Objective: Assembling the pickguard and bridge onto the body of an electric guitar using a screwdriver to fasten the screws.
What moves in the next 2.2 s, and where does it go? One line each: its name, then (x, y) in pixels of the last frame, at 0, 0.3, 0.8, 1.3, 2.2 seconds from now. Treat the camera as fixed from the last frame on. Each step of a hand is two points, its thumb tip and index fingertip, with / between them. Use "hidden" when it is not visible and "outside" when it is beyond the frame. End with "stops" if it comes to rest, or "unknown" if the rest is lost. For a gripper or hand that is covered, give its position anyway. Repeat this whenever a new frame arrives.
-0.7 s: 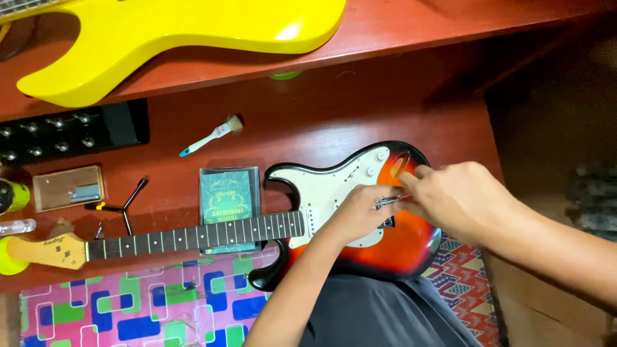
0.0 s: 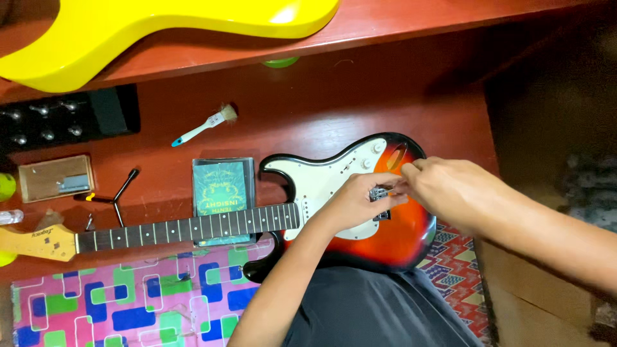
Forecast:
left hand: (404, 199)/(411, 189) (404, 195)/(413, 191) (401, 186)/(407, 179) (401, 205)/(411, 197) (402, 197)/(408, 188)
right hand: (412, 191)/(416, 183) (415, 195)/(413, 187) (423, 188)/(428, 181) (409, 206)/(422, 200) (418, 186)/(419, 184)

